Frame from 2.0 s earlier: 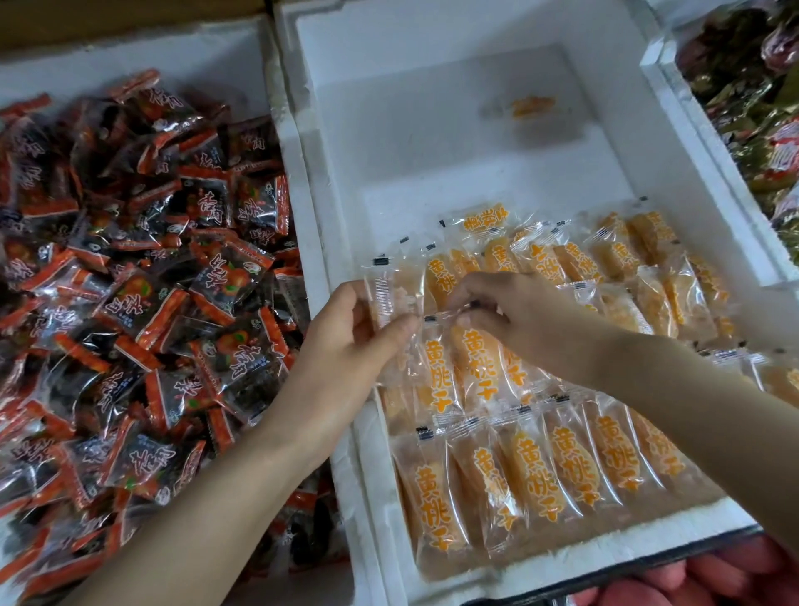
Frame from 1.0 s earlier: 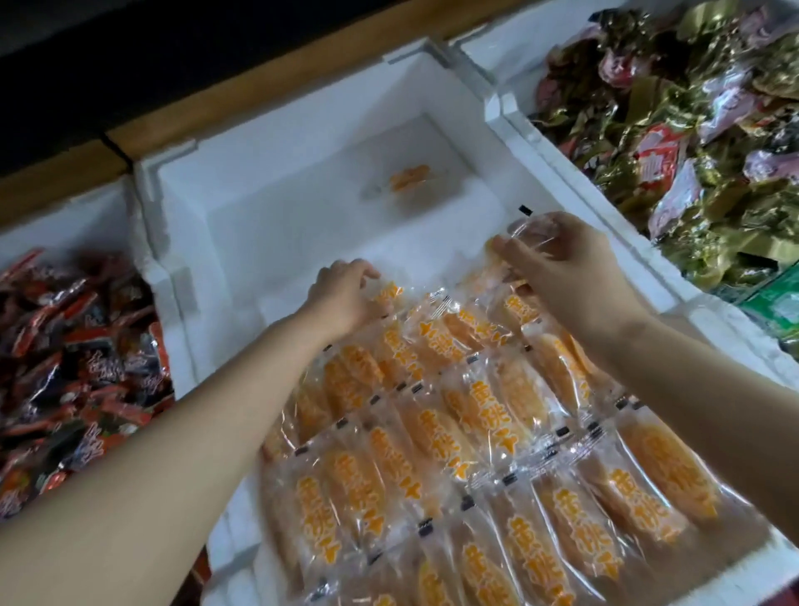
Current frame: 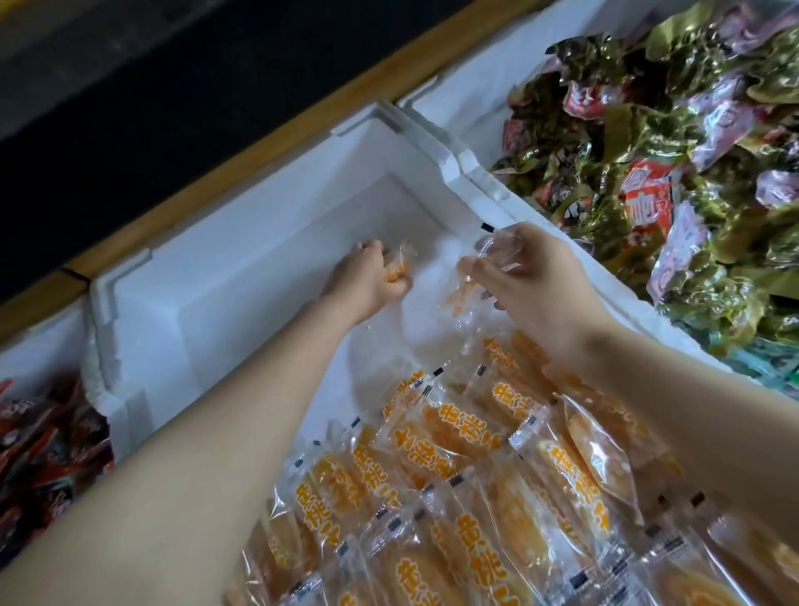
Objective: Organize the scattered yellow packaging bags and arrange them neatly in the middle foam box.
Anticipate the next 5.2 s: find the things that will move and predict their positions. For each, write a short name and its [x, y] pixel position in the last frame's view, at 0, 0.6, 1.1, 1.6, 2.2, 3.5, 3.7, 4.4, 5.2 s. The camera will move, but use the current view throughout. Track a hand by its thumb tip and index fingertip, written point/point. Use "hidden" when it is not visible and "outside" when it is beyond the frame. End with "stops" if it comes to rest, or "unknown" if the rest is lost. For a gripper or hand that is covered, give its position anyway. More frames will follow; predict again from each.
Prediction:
yellow dried peach packet: [474, 285] [465, 312] [482, 336] [449, 501] outside [584, 519] [547, 497] hidden hidden
yellow dried peach packet: [403, 391] [374, 390] [363, 364] [362, 553] outside outside outside outside outside
yellow dried peach packet: [396, 266] [387, 350] [334, 317] [311, 471] [294, 592] outside outside outside outside
left hand: [408, 279]/[386, 266] [406, 371]/[385, 347] [361, 322]/[325, 309] [403, 487]/[371, 464] outside/[363, 573] outside/[367, 604] outside outside outside
right hand: [465, 253]/[478, 251] [462, 276]/[475, 271] [471, 308]/[486, 296] [428, 505]/[448, 502] outside [568, 431]/[568, 440] [506, 415]/[479, 423] outside [382, 521]/[375, 519]

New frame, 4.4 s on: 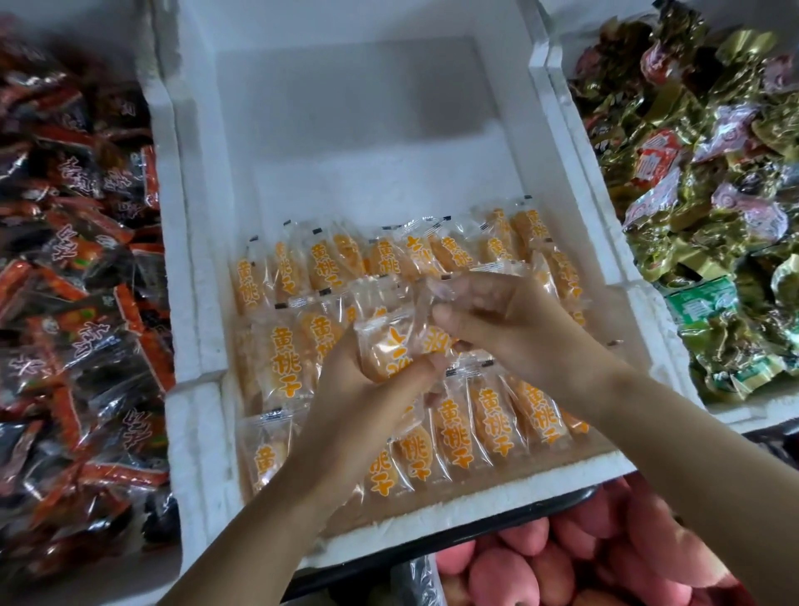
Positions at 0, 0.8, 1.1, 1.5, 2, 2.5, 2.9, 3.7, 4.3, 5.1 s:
yellow dried peach packet: [434, 327] [415, 321] [395, 275] [398, 365] [348, 336] [412, 369] [516, 347] [597, 307] [619, 281] [594, 281]
yellow dried peach packet: [391, 349] [257, 368] [288, 362] [337, 340] [316, 340] [367, 322] [456, 325] [504, 280] [540, 196] [564, 197]
left hand: [441, 350]/[426, 324] [308, 373]/[301, 347] [338, 353]/[325, 319] [381, 343]/[375, 341] [358, 332]/[351, 329] [401, 310]/[412, 311] [493, 328]/[497, 327] [558, 298]/[558, 304] [553, 195]/[538, 204] [579, 193]/[569, 220]
right hand: [432, 303]/[423, 301] [393, 275]/[381, 278] [429, 227]/[420, 243] [387, 402]/[398, 351] [428, 301]/[439, 260] [395, 414]/[416, 368] [505, 406]/[528, 356] [615, 333]/[620, 307] [638, 254]/[640, 247] [617, 226]/[596, 226]

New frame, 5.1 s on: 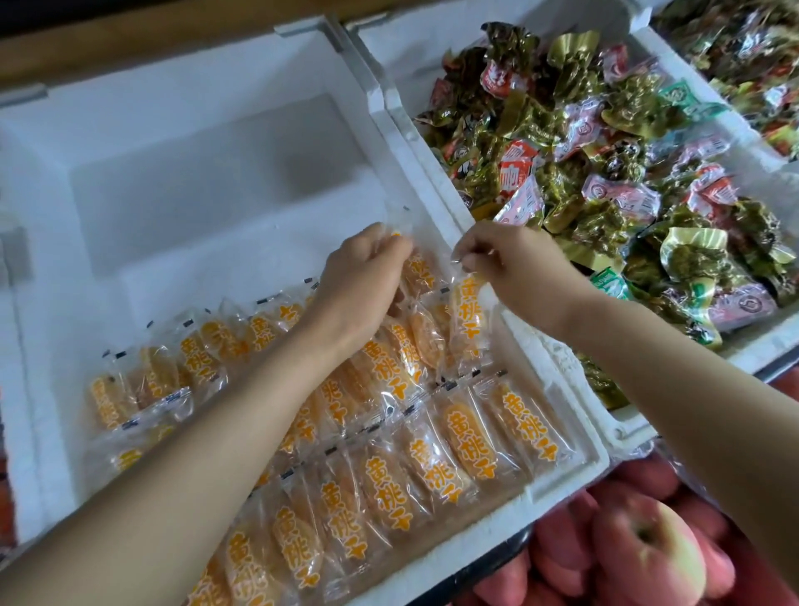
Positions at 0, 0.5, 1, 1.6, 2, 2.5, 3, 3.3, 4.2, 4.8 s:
yellow dried peach packet: [469, 310] [451, 342] [423, 336] [423, 336] [423, 336] [423, 336] hidden hidden hidden hidden
yellow dried peach packet: [399, 240] [382, 322] [392, 358] [389, 372] [389, 372] [389, 372] hidden hidden hidden hidden
left hand: [410, 234]/[414, 260] [387, 286]/[382, 283] [396, 386]/[379, 320] [390, 411]/[372, 354] [353, 425]/[344, 404] [54, 527]/[82, 493] [236, 321]/[241, 303] [267, 307]/[278, 276] [280, 280]/[288, 264] outside
right hand: [474, 251]/[456, 256] [415, 292]/[405, 276] [454, 335]/[450, 315] [454, 363]/[406, 330] [458, 388]/[418, 372] [141, 473]/[147, 432] [284, 300]/[277, 285] [345, 274]/[326, 256] [335, 255]/[315, 241] outside

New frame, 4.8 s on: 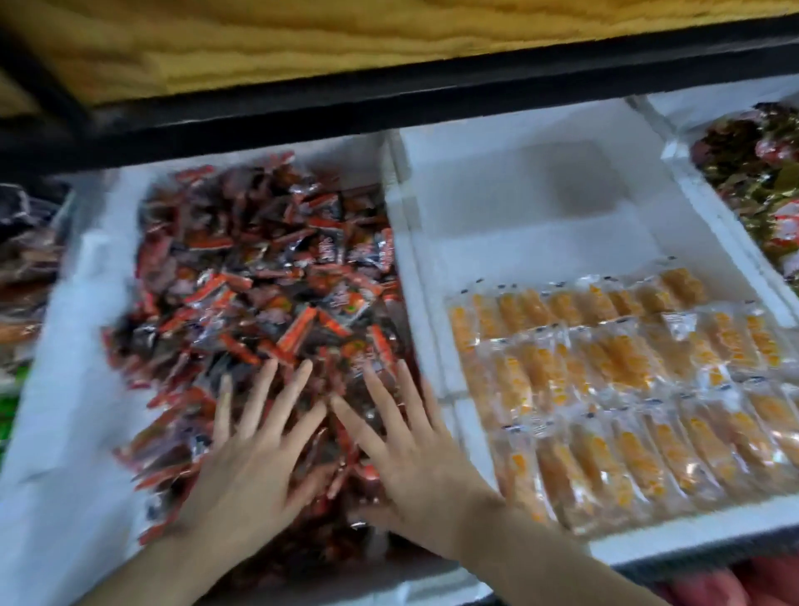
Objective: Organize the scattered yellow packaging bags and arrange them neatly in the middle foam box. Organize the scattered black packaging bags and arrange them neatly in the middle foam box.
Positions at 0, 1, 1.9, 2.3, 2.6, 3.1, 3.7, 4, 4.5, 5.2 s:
pile of black and red snack packets: [268, 344] [250, 363] [192, 438] [221, 411] [232, 369] [236, 297] [243, 248] [234, 261] [213, 317] [220, 312]
left hand: [332, 455]/[321, 396] [278, 381]/[271, 309] [237, 532]/[230, 448] [255, 518]/[259, 431] [245, 468]/[247, 390] [245, 384]/[247, 330] [255, 319]/[232, 307] [248, 343]/[246, 291] [208, 567]/[248, 486] [252, 438]/[263, 372]
right hand: [352, 519]/[347, 397] [309, 363]/[286, 291] [336, 514]/[284, 437] [335, 488]/[315, 391] [329, 466]/[323, 380] [316, 372]/[298, 303] [322, 293]/[280, 241] [330, 309]/[294, 267] [279, 557]/[228, 485] [303, 425]/[266, 353]

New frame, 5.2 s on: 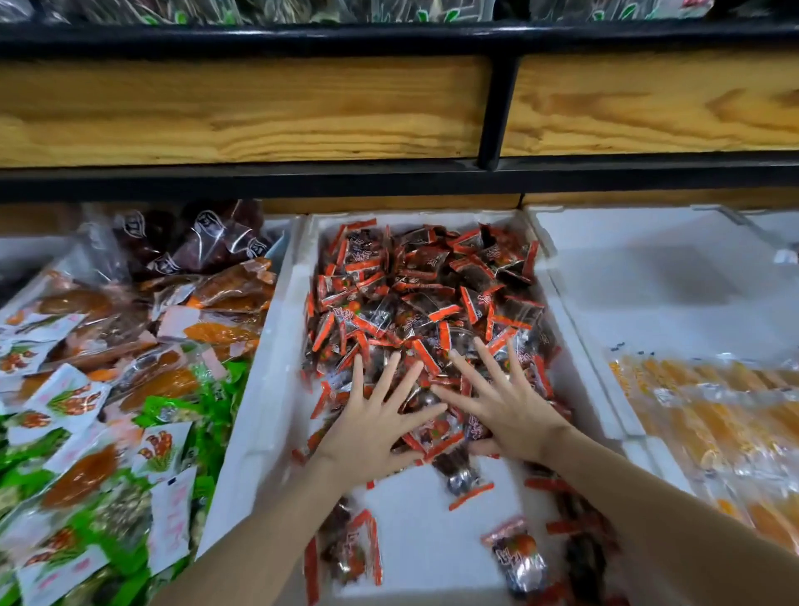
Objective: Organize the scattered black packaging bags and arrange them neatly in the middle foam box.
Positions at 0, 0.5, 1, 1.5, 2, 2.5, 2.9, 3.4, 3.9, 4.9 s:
pile of black and red snack packets: [424, 331] [423, 302] [420, 301] [425, 328] [421, 340] stops
black and red snack packet: [352, 550] [352, 550] [352, 550] [352, 550] [351, 545] [324, 492] [232, 505] [202, 524] [246, 505] [405, 547]
black and red snack packet: hidden hidden hidden [338, 509] [338, 509] [338, 509] [338, 509] [311, 563] [297, 567] [297, 567]
black and red snack packet: hidden [458, 492] [458, 492] [458, 492] [448, 495] [452, 511] [385, 526] [385, 547] [386, 570] [354, 591]
left hand: [417, 460]/[434, 397] [407, 362]/[434, 316] [405, 347]/[438, 302] [408, 432]/[436, 384] [353, 573]/[360, 498] [343, 510]/[331, 487] [243, 518]/[230, 505] [211, 524]/[200, 515] [262, 503]/[244, 495] [412, 563]/[425, 506]
right hand: [465, 455]/[437, 379] [440, 355]/[434, 304] [448, 342]/[429, 292] [468, 386]/[449, 353] [439, 544]/[420, 470] [440, 552]/[442, 491] [359, 549]/[385, 477] [296, 594]/[292, 543] [379, 539]/[397, 532] [508, 571]/[485, 537]

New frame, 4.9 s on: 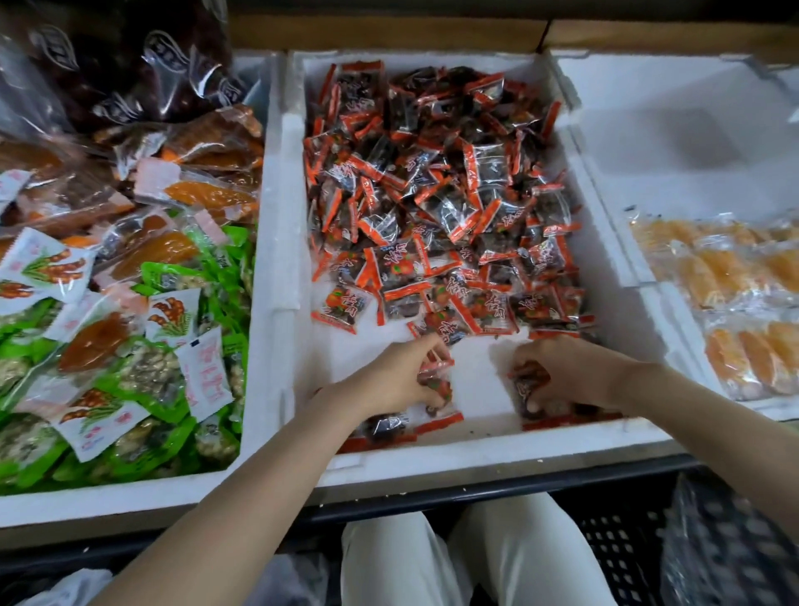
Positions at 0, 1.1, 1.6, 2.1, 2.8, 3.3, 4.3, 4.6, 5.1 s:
black and red snack packet: [433, 390] [472, 405] stops
black and red snack packet: [443, 319] [450, 316] [445, 298] [505, 338] [503, 397] stops
black and red snack packet: [489, 309] [487, 311] [492, 318] [551, 345] [546, 393] stops
black and red snack packet: hidden hidden hidden hidden [530, 325] [529, 312] [504, 287] [481, 281] [556, 313]
black and red snack packet: hidden hidden hidden hidden [564, 308] [571, 321] [546, 312] [532, 317] [595, 330]
left hand: [443, 400]/[450, 356] [464, 331]/[434, 289] [460, 305]/[442, 290] [515, 342]/[509, 315] [540, 337]/[519, 293] [536, 324]/[521, 306] [515, 283]/[491, 276] [493, 276]/[461, 260] [561, 278]/[555, 272]
right hand: [524, 402]/[503, 378] [473, 324]/[474, 273] [481, 344]/[493, 282] [551, 348]/[532, 338] [552, 332]/[555, 295] [574, 382]/[578, 352] [531, 318]/[552, 275] [514, 320]/[537, 296] [578, 300]/[583, 298]

